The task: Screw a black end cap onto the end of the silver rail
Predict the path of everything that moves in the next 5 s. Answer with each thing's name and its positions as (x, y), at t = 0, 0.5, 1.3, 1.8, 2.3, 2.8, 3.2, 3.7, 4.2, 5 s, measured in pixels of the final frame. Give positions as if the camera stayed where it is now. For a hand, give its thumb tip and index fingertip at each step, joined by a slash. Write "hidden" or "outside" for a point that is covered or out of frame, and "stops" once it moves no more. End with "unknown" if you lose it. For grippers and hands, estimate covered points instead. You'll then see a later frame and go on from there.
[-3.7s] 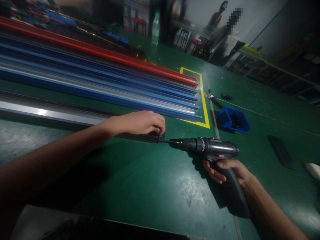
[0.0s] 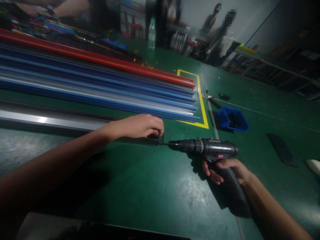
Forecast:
left hand: (158, 133)/(159, 138) (158, 132)/(159, 138) (158, 132)/(159, 138) (159, 133)/(160, 138) (159, 133)/(160, 138) (157, 133)/(164, 134) (161, 136)/(165, 132) (153, 147)/(161, 138) stops

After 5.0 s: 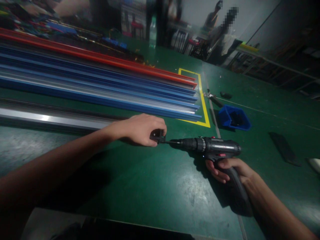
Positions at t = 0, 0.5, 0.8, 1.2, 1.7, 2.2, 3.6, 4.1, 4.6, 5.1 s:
left hand: (156, 143)/(163, 137) (166, 131)/(168, 131) (163, 130)/(167, 134) (163, 130)/(162, 134) stops

